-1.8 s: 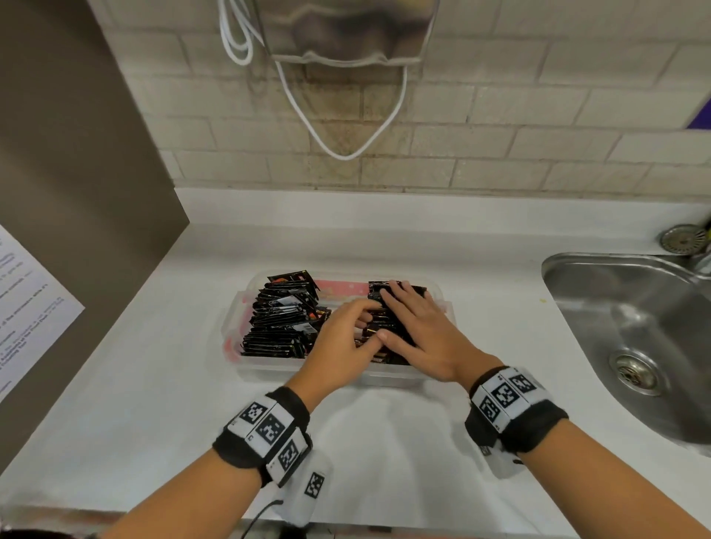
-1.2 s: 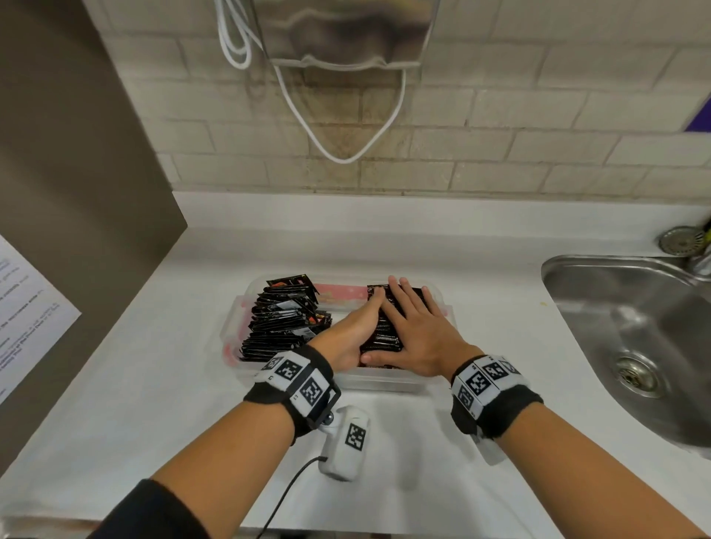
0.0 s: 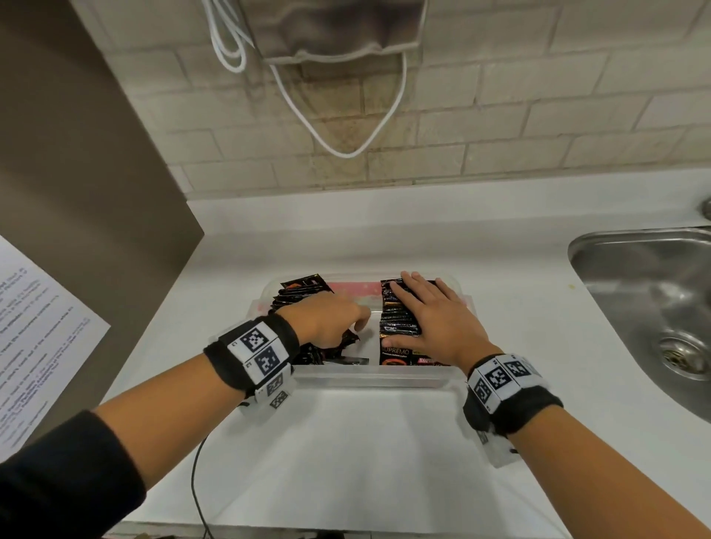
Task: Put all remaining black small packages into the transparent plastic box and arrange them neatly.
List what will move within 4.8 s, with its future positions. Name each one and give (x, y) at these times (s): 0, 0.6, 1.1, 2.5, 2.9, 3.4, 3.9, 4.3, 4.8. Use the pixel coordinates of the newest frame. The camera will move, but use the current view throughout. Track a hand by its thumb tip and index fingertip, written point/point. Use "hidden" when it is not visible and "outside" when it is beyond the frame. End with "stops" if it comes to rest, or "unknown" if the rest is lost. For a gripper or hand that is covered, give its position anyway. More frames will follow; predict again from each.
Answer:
small bunch of black sachets: (344, 340) (367, 313) (360, 292) (388, 335) (398, 341) hidden hidden hidden hidden
black sachet with red cup print: hidden hidden hidden (455, 333) (438, 340) hidden hidden hidden hidden
left hand: (332, 329)/(358, 331) (366, 304)/(378, 290) (353, 285)/(361, 267) (379, 334)/(395, 316) (393, 355)/(389, 337) (388, 357)/(385, 353) (387, 274)/(401, 291) (368, 316)/(379, 303) (354, 389)/(370, 367)
right hand: (383, 339)/(392, 280) (384, 349)/(395, 280) (386, 342)/(391, 282) (451, 315)/(437, 295) (432, 323)/(416, 308) (425, 352)/(420, 346) (379, 370)/(386, 294) (375, 358)/(377, 284) (376, 338)/(376, 283)

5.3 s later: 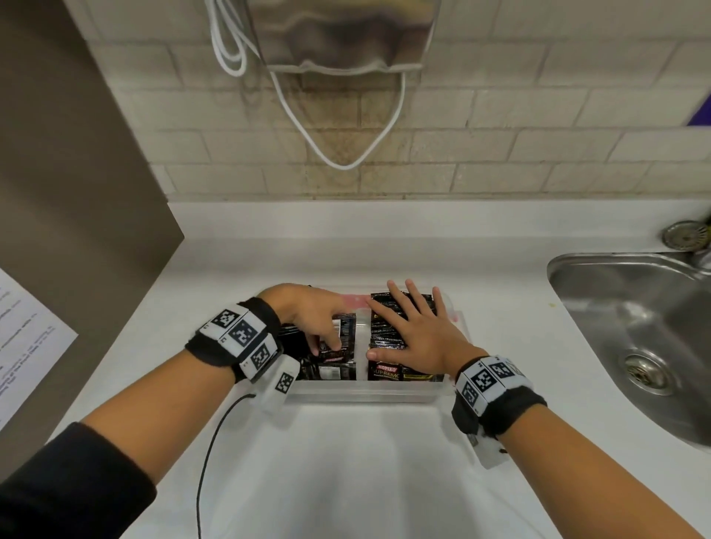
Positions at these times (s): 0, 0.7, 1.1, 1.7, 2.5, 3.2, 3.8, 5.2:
black sachet with red cup print: (338, 338) (344, 317) (341, 288) (359, 308) (357, 306) (355, 305) hidden hidden
black sachet with barcode: (337, 371) (337, 371) (337, 371) (337, 371) (337, 371) (341, 341) (344, 315) (356, 311)
left hand: (342, 349)/(362, 338) (346, 330)/(358, 333) (340, 300)/(361, 263) (345, 296)/(353, 291) (364, 337)/(353, 327) (342, 368)/(351, 364) (340, 310)/(342, 309) (335, 303)/(350, 293)

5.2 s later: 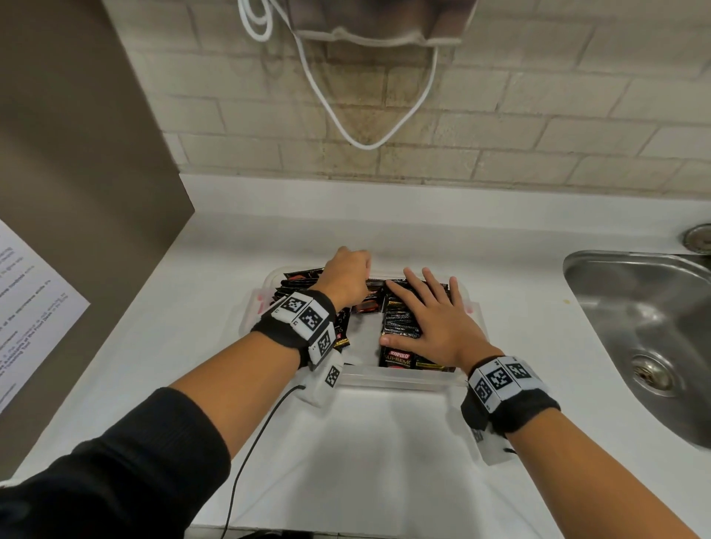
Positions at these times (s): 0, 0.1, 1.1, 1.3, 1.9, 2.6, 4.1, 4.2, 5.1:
left hand: (350, 287)/(366, 278) (354, 285)/(366, 276) (389, 374)/(368, 372) (360, 375)/(372, 364) (353, 302)/(357, 289) (364, 293)/(363, 290) (373, 330)/(374, 328) (379, 327)/(381, 326) (303, 283)/(316, 270)
right hand: (383, 336)/(389, 280) (383, 337)/(388, 280) (384, 338)/(386, 283) (385, 338)/(386, 282) (382, 339)/(389, 281) (384, 339)/(389, 281) (383, 341)/(389, 282) (384, 341)/(389, 282) (335, 314)/(337, 296)

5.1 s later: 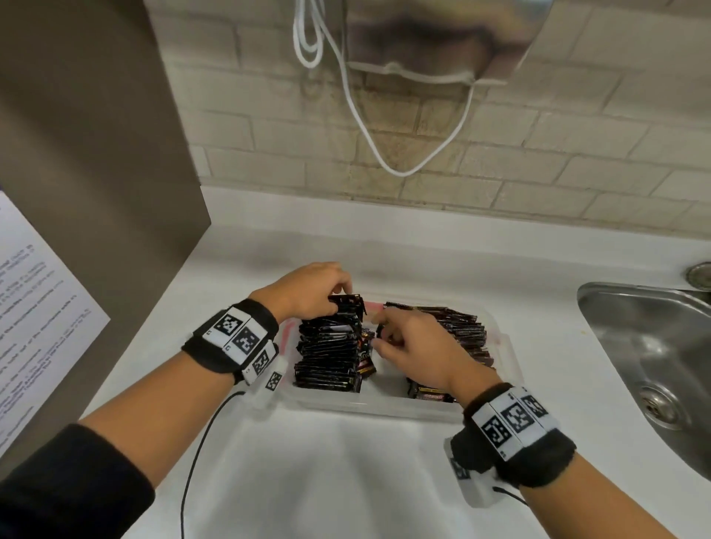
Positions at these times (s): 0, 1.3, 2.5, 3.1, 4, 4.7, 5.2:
bunch of black sachets: (345, 306) (349, 317) (421, 286) (417, 292) (400, 298) (400, 318) (392, 321)
left hand: (334, 306)/(347, 294) (336, 328)/(346, 318) (424, 271)/(433, 263) (409, 268)/(423, 256) (401, 316)/(395, 295) (388, 295)/(411, 309) (374, 293)/(379, 302)
right hand: (371, 342)/(371, 322) (362, 334)/(359, 323) (442, 289)/(453, 274) (438, 323)/(444, 314) (402, 316)/(402, 286) (405, 338)/(406, 305) (401, 339)/(392, 289)

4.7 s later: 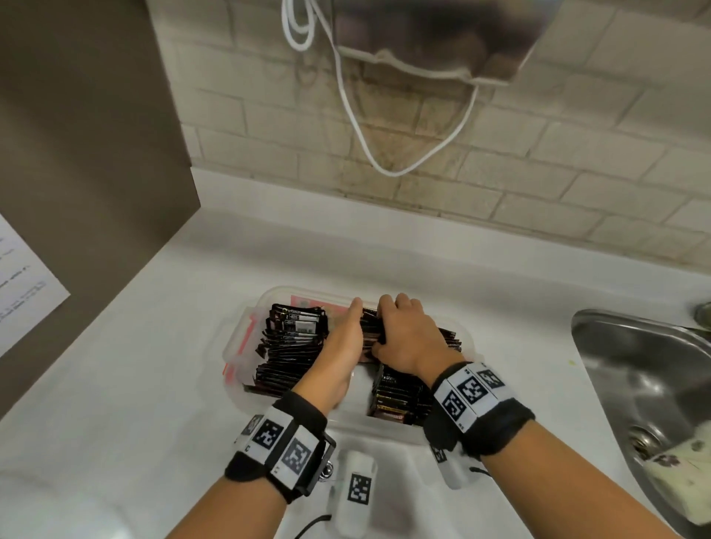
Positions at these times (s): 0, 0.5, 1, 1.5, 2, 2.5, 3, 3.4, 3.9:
thick bunch of black sachets: (298, 322) (298, 322) (298, 322) (298, 322) (304, 320) (304, 322) (309, 299) (334, 284) (336, 296)
left hand: (359, 300)/(383, 318) (345, 297)/(353, 306) (345, 298)/(348, 305) (349, 287)/(346, 295) (288, 313)/(306, 300) (286, 328)/(296, 320) (297, 305)/(299, 295) (318, 297)/(321, 280) (331, 309)/(328, 290)
right hand: (374, 347)/(380, 313) (370, 348)/(368, 295) (369, 346)/(365, 295) (359, 341)/(365, 281) (321, 345)/(320, 323) (323, 353)/(318, 328) (335, 316)/(340, 297) (328, 292)/(341, 273) (346, 300)/(351, 264)

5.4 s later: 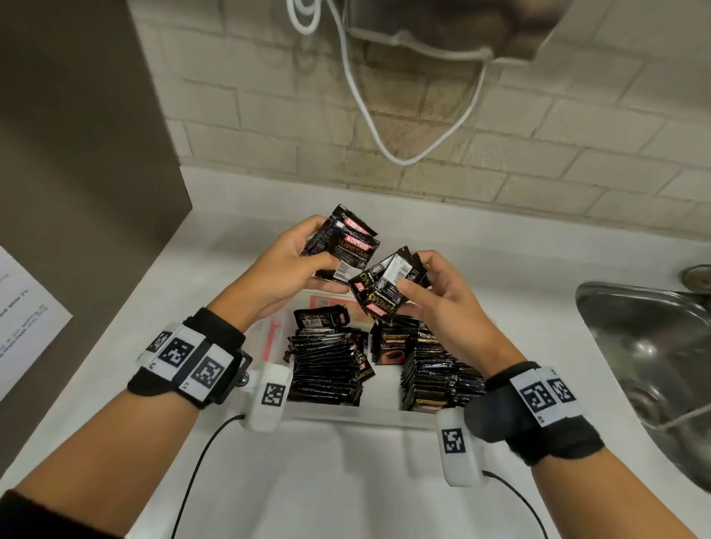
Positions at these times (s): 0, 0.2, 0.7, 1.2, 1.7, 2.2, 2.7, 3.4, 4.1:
thick bunch of black sachets: (358, 258) (363, 260) (366, 275) (386, 263) (406, 248) (412, 259) (405, 298) (401, 327) (398, 333)
left hand: (339, 265)/(348, 240) (339, 256)/(349, 239) (352, 287)/(342, 271) (391, 298)/(402, 220) (426, 272)/(420, 207) (411, 293)/(431, 225) (407, 311)/(431, 276) (399, 346)/(397, 322) (404, 361)/(389, 304)
right hand: (399, 283)/(398, 268) (401, 281)/(399, 264) (397, 280)/(397, 261) (403, 266)/(383, 256) (403, 260)/(362, 272) (394, 249)/(362, 246) (396, 313)/(371, 308) (425, 327)/(414, 296) (407, 357)/(409, 306)

